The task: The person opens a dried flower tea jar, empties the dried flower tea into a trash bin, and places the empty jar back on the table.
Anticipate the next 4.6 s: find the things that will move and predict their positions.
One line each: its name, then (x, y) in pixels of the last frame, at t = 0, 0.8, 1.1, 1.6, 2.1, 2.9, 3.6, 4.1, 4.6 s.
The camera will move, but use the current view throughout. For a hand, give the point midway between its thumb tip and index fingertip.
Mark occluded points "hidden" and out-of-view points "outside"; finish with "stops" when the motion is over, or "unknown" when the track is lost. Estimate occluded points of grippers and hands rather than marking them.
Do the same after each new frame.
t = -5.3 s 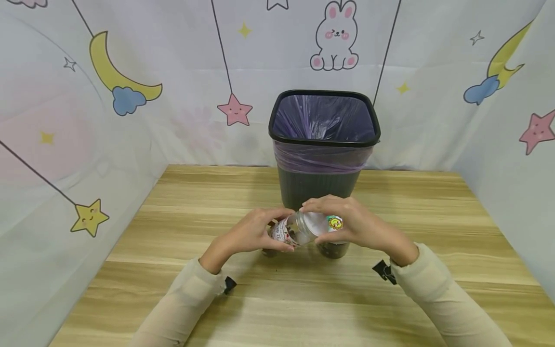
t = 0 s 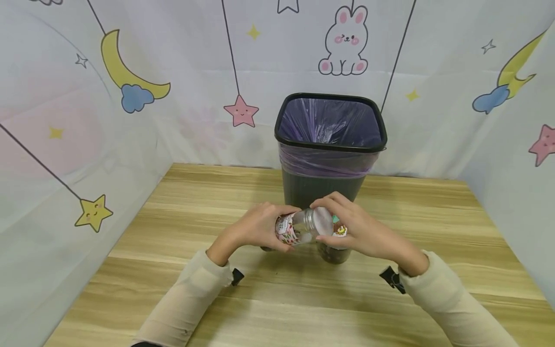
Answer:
white round jar lid: (322, 222) (321, 220) (322, 224) (324, 220) (324, 224) (322, 222) (328, 220) (355, 215) (375, 221)
right hand: (309, 223) (309, 219) (310, 225) (312, 218) (310, 225) (309, 221) (317, 220) (344, 215) (362, 219)

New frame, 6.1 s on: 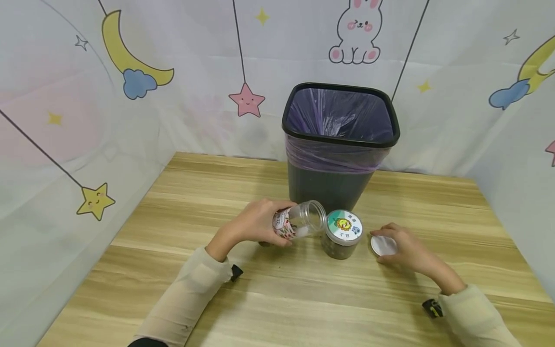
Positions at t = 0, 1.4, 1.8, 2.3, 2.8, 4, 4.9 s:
tall clear flower tea jar: (288, 223) (264, 201) (256, 181) (250, 158) (251, 132) (266, 105) (279, 99)
left hand: (290, 226) (266, 202) (257, 184) (252, 158) (254, 134) (266, 109) (281, 101)
right hand: (368, 245) (388, 171) (381, 131) (376, 132) (376, 127) unknown

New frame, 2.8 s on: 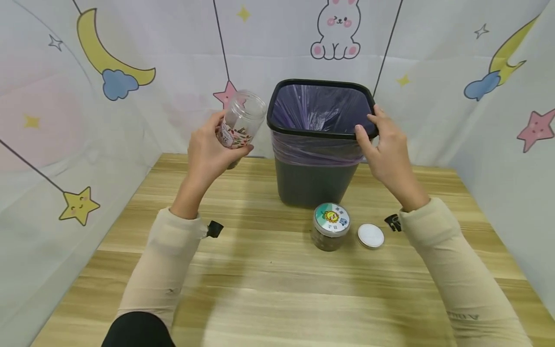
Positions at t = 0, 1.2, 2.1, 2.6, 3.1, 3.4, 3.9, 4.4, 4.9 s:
tall clear flower tea jar: (236, 129) (249, 102) (262, 96) stops
left hand: (239, 131) (249, 106) (264, 98) (269, 94) (267, 92) (266, 91) stops

